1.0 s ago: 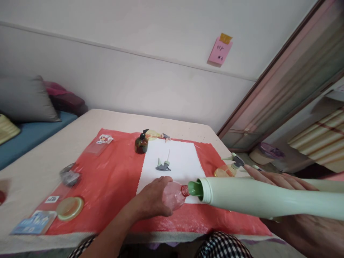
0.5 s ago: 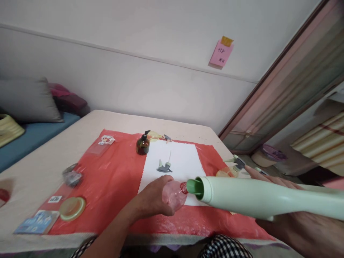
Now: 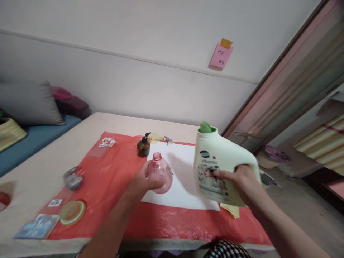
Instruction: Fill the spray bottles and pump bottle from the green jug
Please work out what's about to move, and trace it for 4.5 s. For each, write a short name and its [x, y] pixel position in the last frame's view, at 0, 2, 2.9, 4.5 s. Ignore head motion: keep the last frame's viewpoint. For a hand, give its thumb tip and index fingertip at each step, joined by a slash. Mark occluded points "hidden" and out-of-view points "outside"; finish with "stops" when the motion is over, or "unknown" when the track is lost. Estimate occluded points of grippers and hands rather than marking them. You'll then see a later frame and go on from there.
pink spray bottle: [160, 175] [168, 173] [174, 177] [182, 186]
grey trigger spray head: hidden [205, 165] [190, 164] [182, 158]
left hand: [163, 182]/[159, 165] [168, 180]/[168, 165] [169, 186]/[170, 165] [186, 194]/[183, 166]

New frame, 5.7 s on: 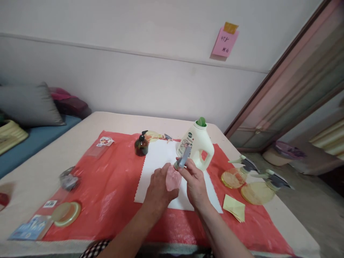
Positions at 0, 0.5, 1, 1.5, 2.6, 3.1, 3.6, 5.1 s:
pink spray bottle: [173, 180] [173, 180] [172, 180] [179, 182] [189, 177] [197, 181] [223, 176] [208, 175]
grey trigger spray head: [183, 158] [185, 160] [187, 160] [207, 153] [218, 148] [230, 150] [237, 155] [225, 160]
left hand: [174, 189]/[169, 165] [174, 190]/[170, 165] [178, 185]/[169, 165] [166, 165]/[180, 176] unknown
right hand: [177, 166]/[176, 163] [174, 165]/[178, 163] [174, 164]/[178, 165] [201, 159]/[199, 157] [209, 155]/[202, 154] [213, 156]/[203, 158] [226, 158]/[224, 159] [138, 133]/[142, 131]

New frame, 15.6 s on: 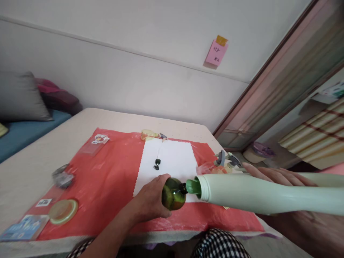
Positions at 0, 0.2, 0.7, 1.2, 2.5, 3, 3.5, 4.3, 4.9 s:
pale green detergent jug: [271, 194] [272, 194] [272, 194] [273, 195] [272, 195] [274, 196] [242, 192] [185, 139] [186, 141]
dark green round pump bottle: [174, 193] [174, 194] [174, 194] [174, 194] [174, 195] [173, 195] [166, 181] [141, 154] [143, 158]
black pump head with tube: [157, 164] [157, 164] [157, 164] [157, 164] [157, 164] [157, 164] [157, 164] [157, 164] [167, 152]
left hand: [168, 213]/[173, 183] [168, 213]/[172, 182] [167, 214]/[173, 184] [168, 214]/[173, 187] [168, 215]/[173, 184] [167, 215]/[172, 184] [167, 201]/[167, 170] [152, 159]/[141, 146] [155, 162]/[142, 148]
right hand: [268, 192]/[246, 169] [269, 191]/[244, 170] [269, 192]/[244, 169] [269, 190]/[246, 170] [272, 190]/[245, 170] [268, 193]/[240, 174] [226, 191]/[229, 185] [180, 147]/[185, 144] [166, 155]/[165, 149]

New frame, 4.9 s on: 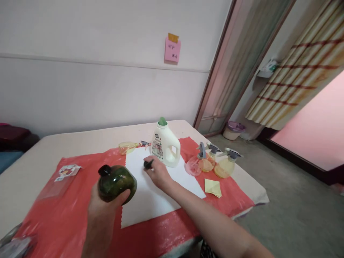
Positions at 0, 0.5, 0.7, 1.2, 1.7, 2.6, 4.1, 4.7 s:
dark green round pump bottle: [117, 184] [151, 184] [155, 186] [157, 187] [159, 190] stops
black pump head with tube: [148, 164] [197, 150] [193, 153] [188, 161] [168, 170] [163, 167] stops
left hand: [130, 185]/[114, 172] [156, 196]/[140, 174] [159, 199]/[144, 175] [160, 202]/[146, 175] [161, 203]/[146, 177] [166, 205]/[147, 177] [165, 205]/[151, 178] [167, 209]/[155, 179]
right hand: [147, 168]/[144, 161] [188, 155]/[189, 145] [184, 159]/[185, 148] [179, 168]/[181, 156] [163, 180]/[161, 169] [162, 175]/[160, 160] [162, 173]/[159, 163] [165, 175]/[157, 168]

